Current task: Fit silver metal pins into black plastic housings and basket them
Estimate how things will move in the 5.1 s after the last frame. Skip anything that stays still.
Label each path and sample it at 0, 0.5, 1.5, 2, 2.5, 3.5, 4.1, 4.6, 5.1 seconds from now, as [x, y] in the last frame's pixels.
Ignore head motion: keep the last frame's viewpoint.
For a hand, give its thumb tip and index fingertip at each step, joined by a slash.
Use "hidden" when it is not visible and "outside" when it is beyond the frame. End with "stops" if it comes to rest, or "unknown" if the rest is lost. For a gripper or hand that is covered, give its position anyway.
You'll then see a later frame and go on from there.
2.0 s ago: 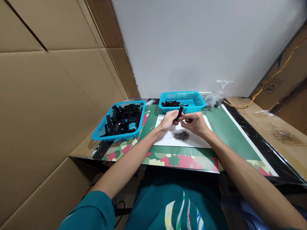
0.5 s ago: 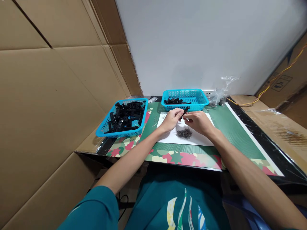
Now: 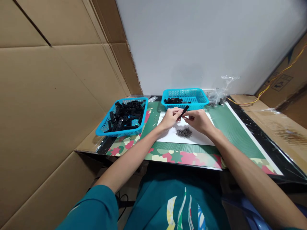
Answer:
black plastic housing: [183, 112] [183, 111] [183, 111] [183, 110] [183, 112] [183, 113] [183, 114] [184, 117] [186, 118]
left hand: [185, 109]/[185, 116] [185, 108]/[184, 115] [186, 109]/[186, 115] [184, 107]/[186, 112] [185, 109]/[186, 114] [185, 110]/[184, 114] [182, 109]/[185, 111] [185, 119]/[185, 117] [185, 119]/[185, 118]
right hand: [186, 118]/[181, 118] [186, 118]/[181, 118] [186, 117]/[182, 119] [187, 118]/[183, 119] [187, 118]/[183, 119] [184, 117]/[181, 116] [185, 115]/[184, 117] [184, 116]/[186, 118] [190, 114]/[186, 112]

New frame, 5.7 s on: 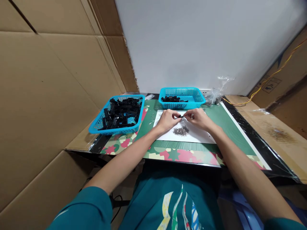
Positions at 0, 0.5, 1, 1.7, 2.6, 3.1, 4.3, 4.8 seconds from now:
right hand: [187, 117]/[182, 118] [187, 118]/[182, 120] [188, 120]/[187, 125] [188, 114]/[184, 116] [185, 116]/[183, 117] [186, 118]/[184, 119] [180, 106]/[183, 112] [181, 107]/[184, 114]

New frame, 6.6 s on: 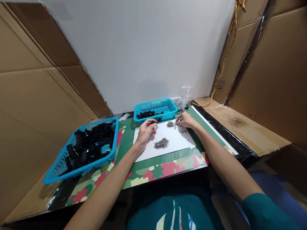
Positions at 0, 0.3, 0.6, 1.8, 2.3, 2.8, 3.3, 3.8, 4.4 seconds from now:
black plastic housing: [156, 121] [157, 122] [156, 123] [158, 127] [157, 127] [157, 127] [158, 126] [163, 131] [166, 133]
left hand: [158, 123]/[156, 122] [160, 125]/[158, 124] [160, 122]/[159, 124] [161, 125]/[159, 128] [163, 126]/[161, 128] [161, 127]/[161, 128] [160, 128]/[162, 125] [166, 132]/[166, 130] [168, 135]/[168, 132]
right hand: [177, 124]/[176, 124] [179, 124]/[180, 124] [169, 119]/[173, 120] [158, 127]/[162, 127] [160, 126]/[163, 127] [158, 128]/[164, 130] [163, 125]/[169, 127] [169, 130]/[174, 132] [172, 131]/[176, 131]

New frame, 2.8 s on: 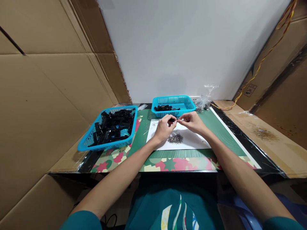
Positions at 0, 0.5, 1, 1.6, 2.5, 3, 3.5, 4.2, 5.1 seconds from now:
black plastic housing: [173, 120] [174, 119] [177, 125] [180, 127] [180, 127] [179, 126] stops
left hand: [177, 121]/[176, 122] [175, 121]/[178, 118] [181, 127]/[181, 125] [183, 130]/[183, 127] [183, 129]/[182, 129] [183, 128]/[180, 131] [180, 129]/[178, 132] stops
right hand: [175, 120]/[179, 124] [180, 119]/[184, 123] [184, 125]/[189, 128] [186, 127]/[191, 128] [184, 125]/[191, 127] [181, 126]/[189, 128] [185, 112]/[181, 114] [179, 118]/[183, 122] [181, 120]/[183, 125]

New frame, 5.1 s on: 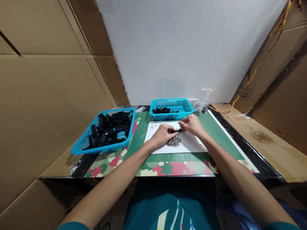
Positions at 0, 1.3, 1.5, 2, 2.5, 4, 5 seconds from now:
left hand: [178, 133]/[177, 135] [185, 111]/[178, 113] [188, 109]/[180, 112] [162, 102]/[160, 105] [126, 124]/[122, 122] [130, 130]/[124, 130] [149, 105]/[144, 107]
right hand: [179, 122]/[181, 128] [193, 106]/[189, 111] [194, 106]/[190, 112] [190, 125]/[189, 126] [190, 125]/[193, 126] [188, 123]/[190, 123] [186, 120]/[187, 121]

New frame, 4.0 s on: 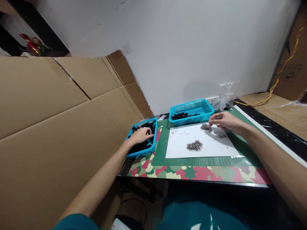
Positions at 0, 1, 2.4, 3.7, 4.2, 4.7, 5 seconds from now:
black plastic housing: hidden [160, 117] [202, 131] stops
left hand: [155, 135]/[151, 136] [164, 113]/[162, 114] [201, 133]/[202, 131] stops
right hand: [206, 123]/[210, 123] [204, 121]/[206, 121] [208, 129]/[210, 129] [208, 127]/[209, 130] [207, 119]/[213, 124] unknown

